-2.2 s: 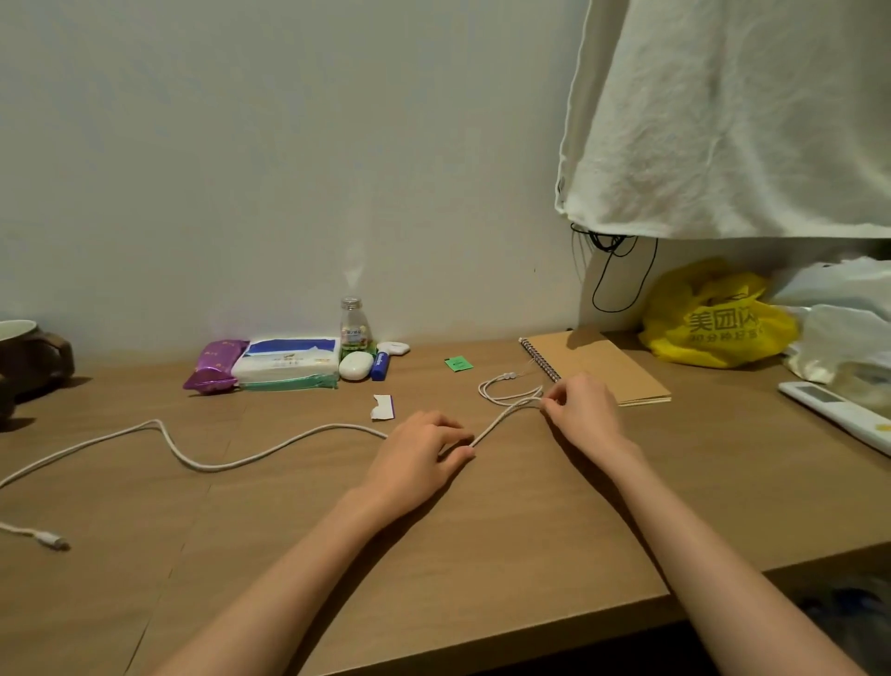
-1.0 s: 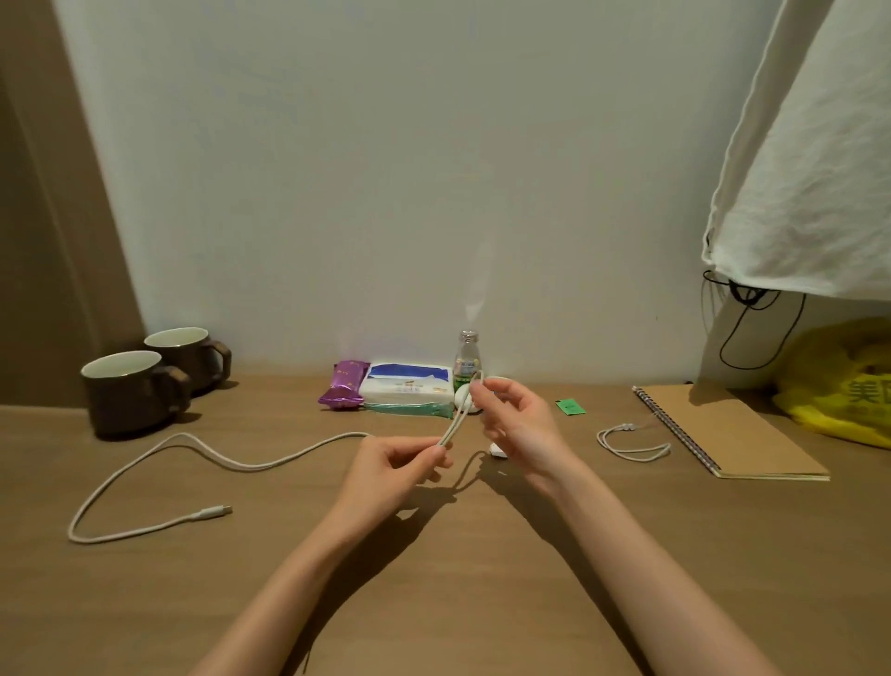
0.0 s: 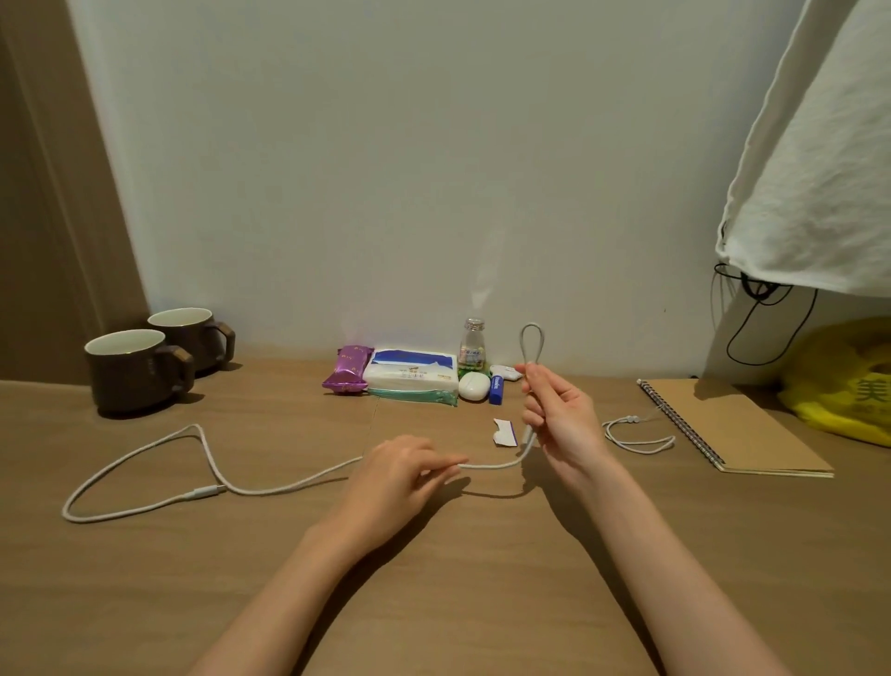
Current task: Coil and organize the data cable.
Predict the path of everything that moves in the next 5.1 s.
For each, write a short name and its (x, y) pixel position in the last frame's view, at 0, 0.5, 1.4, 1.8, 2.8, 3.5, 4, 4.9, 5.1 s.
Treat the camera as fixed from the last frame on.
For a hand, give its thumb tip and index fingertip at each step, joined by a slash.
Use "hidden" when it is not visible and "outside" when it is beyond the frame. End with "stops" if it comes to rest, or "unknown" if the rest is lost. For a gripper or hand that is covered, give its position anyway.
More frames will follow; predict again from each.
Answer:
long white data cable: (313, 478) (296, 510) (428, 423) (440, 430) (451, 353) (456, 407) (501, 404) (472, 402) (457, 429)
left hand: (459, 466)/(472, 450) (438, 441)/(440, 423) (410, 421)/(429, 390) (425, 430)/(444, 411) (404, 396)/(407, 382) (447, 444)/(462, 427) (451, 444)/(444, 448) (442, 431)/(442, 418) (439, 436)/(440, 422)
right hand: (528, 369)/(511, 368) (456, 429)/(446, 434) (456, 425)/(435, 421) (458, 423)/(452, 413) (499, 379)/(480, 378) (452, 415)/(438, 414) (503, 375)/(489, 378) (470, 405)/(455, 406) (453, 419)/(439, 424)

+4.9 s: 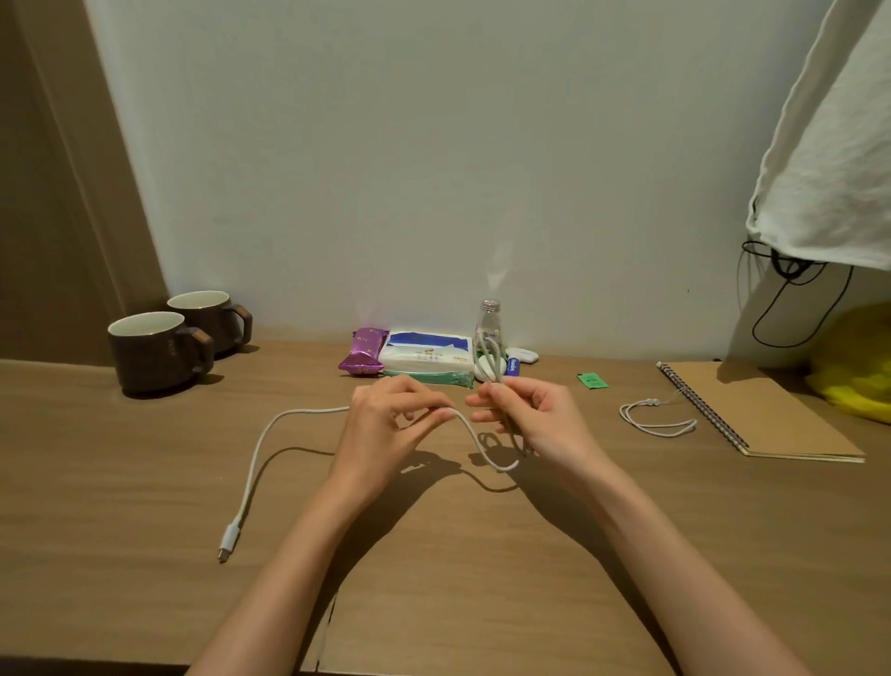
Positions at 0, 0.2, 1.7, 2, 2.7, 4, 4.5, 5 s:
long white data cable: (490, 383) (474, 410) (512, 377) (502, 389) (484, 406) (479, 398) (468, 389) (475, 437)
left hand: (459, 412)/(460, 400) (456, 417)/(457, 403) (415, 379)/(425, 371) (446, 408)/(458, 391) (461, 424)/(470, 404) (466, 422)/(468, 408) (473, 422)/(475, 408) (468, 453)/(479, 430)
right hand: (488, 386)/(472, 387) (470, 400)/(456, 405) (507, 364)/(487, 360) (491, 381)/(476, 380) (470, 398)/(455, 411) (473, 398)/(459, 412) (469, 400)/(452, 416) (473, 439)/(491, 429)

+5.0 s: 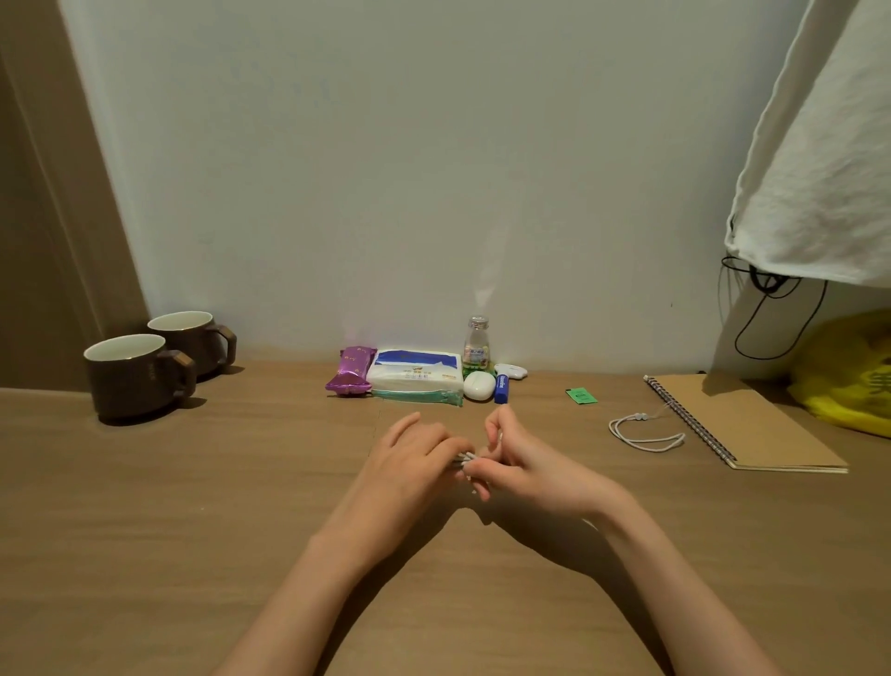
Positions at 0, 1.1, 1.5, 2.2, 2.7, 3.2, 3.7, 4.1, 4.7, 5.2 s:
long white data cable: (465, 459) (468, 421) (457, 409) (449, 397) (475, 435) (453, 380) (445, 379) (412, 372) (404, 380) (379, 370)
short thin white cord: (645, 435) (620, 423) (583, 401) (513, 397) (489, 440) (489, 422) (499, 420) (458, 413) (467, 388) (447, 391)
left hand: (458, 475)/(469, 450) (456, 433)/(457, 439) (448, 424)/(453, 424) (443, 416)/(453, 409) (462, 450)/(470, 443) (442, 408)/(460, 419) (434, 401)/(451, 411) (413, 390)/(425, 399) (404, 397)/(417, 415) (378, 381)/(401, 393)
right hand: (463, 460)/(481, 450) (609, 431)/(626, 435) (595, 381)/(594, 383) (519, 394)/(512, 379) (493, 414)/(486, 391) (517, 408)/(503, 391) (460, 456)/(449, 437) (488, 412)/(488, 412) (547, 380)/(541, 384) (518, 401)/(520, 402)

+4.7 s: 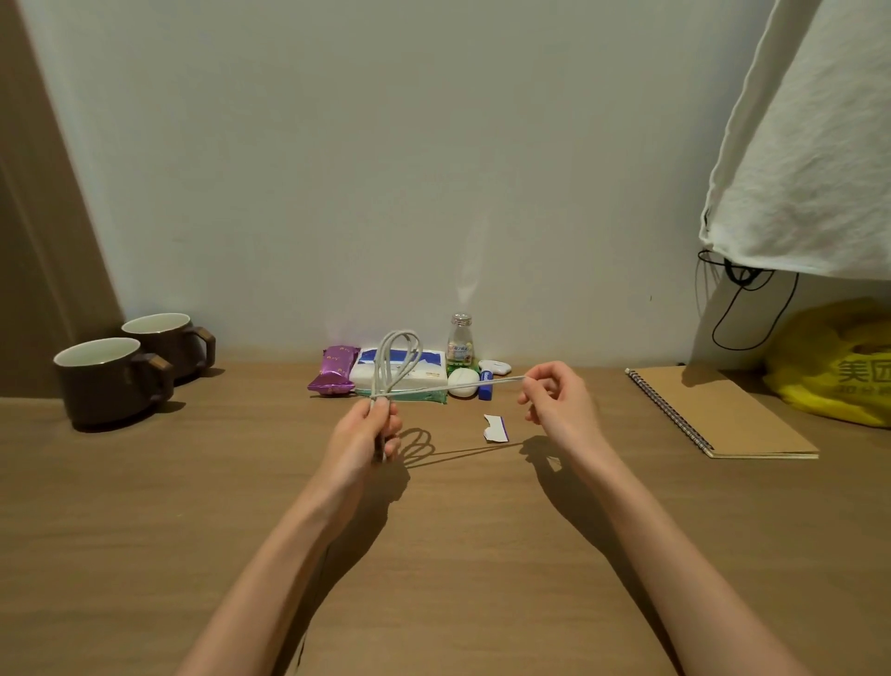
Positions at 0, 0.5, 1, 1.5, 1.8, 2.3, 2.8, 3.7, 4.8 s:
long white data cable: (386, 379) (359, 370) (400, 400) (399, 398) (353, 382) (375, 384) (394, 395) (367, 396) (403, 421)
short thin white cord: (448, 386) (428, 389) (420, 414) (394, 419) (409, 398) (426, 422) (421, 417) (402, 419) (410, 426)
left hand: (386, 397)/(398, 414) (359, 381)/(383, 392) (428, 425)/(420, 442) (428, 418)/(430, 427) (377, 399)/(376, 419) (388, 399)/(378, 428) (417, 410)/(420, 417) (379, 405)/(387, 426) (388, 431)/(389, 436)
right hand: (528, 376)/(522, 380) (500, 398)/(502, 398) (447, 411)/(441, 401) (434, 419)/(429, 409) (473, 393)/(468, 395) (503, 412)/(482, 404) (424, 429)/(418, 453) (442, 428)/(441, 442) (444, 455)/(426, 442)

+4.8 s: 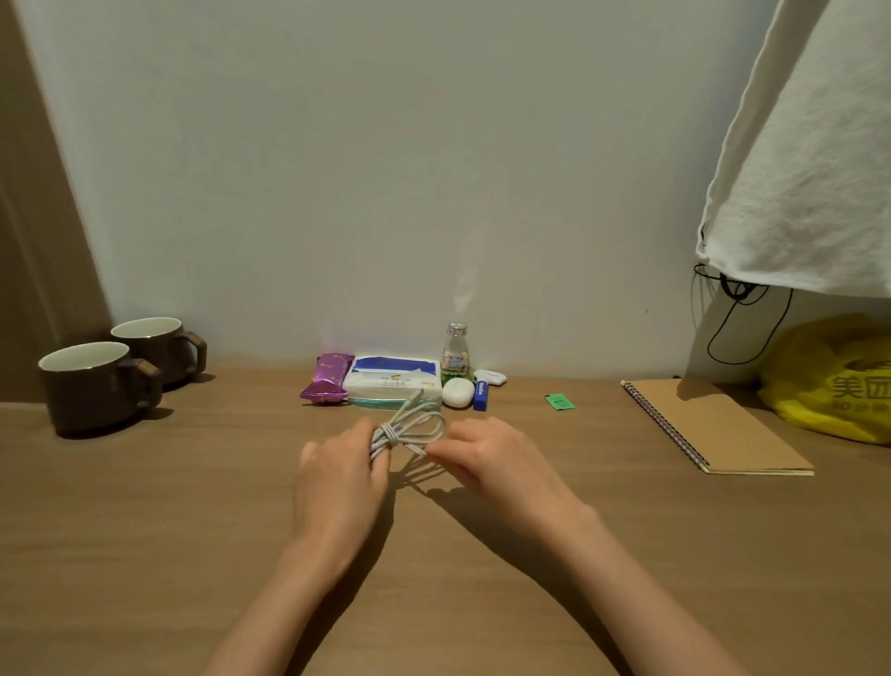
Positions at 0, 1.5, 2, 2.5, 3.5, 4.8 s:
long white data cable: (397, 432) (411, 407) (404, 416) (411, 417) (429, 407) (417, 430)
short thin white cord: (404, 438) (410, 421) (405, 421) (412, 429) (421, 424) (420, 432)
left hand: (381, 442)/(382, 447) (425, 420)/(437, 402) (416, 421)/(438, 409) (433, 418)/(443, 410) (422, 428)/(430, 409) (417, 427)/(423, 421)
right hand: (438, 469)/(419, 455) (425, 414)/(424, 405) (420, 432)/(419, 405) (423, 433)/(419, 415) (431, 432)/(415, 426) (428, 431)/(429, 425)

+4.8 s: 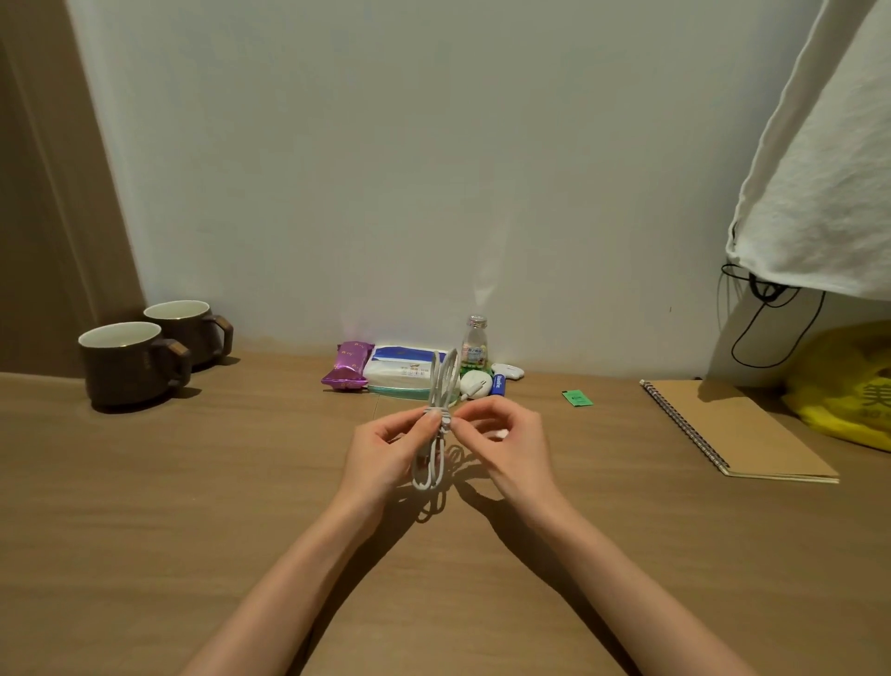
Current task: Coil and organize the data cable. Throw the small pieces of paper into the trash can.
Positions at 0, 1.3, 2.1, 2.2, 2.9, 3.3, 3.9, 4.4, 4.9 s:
long white data cable: (437, 418) (414, 421) (411, 396) stops
short thin white cord: (440, 420) (413, 422) (410, 397) stops
white paper scrap with blue edge: (500, 433) (500, 433) (500, 433) (500, 433) (500, 433) (514, 439) (513, 438) (490, 442) (335, 453)
green paper scrap: (578, 397) (578, 397) (578, 397) (578, 397) (578, 397) (578, 408) (565, 411) (566, 423) (477, 438)
left hand: (438, 415)/(443, 409) (403, 419)/(406, 409) (393, 405)/(402, 392) (395, 401)/(403, 383) (537, 437)/(537, 399) (530, 437)/(533, 418) (516, 440)/(514, 407) (499, 447)/(506, 420) (357, 456)/(351, 430)
right hand: (448, 420)/(449, 414) (427, 441)/(421, 417) (426, 394)/(423, 384) (428, 397)/(426, 385) (583, 410)/(583, 390) (566, 404)/(560, 404) (565, 413)/(569, 401) (566, 433)/(570, 417) (493, 431)/(483, 417)

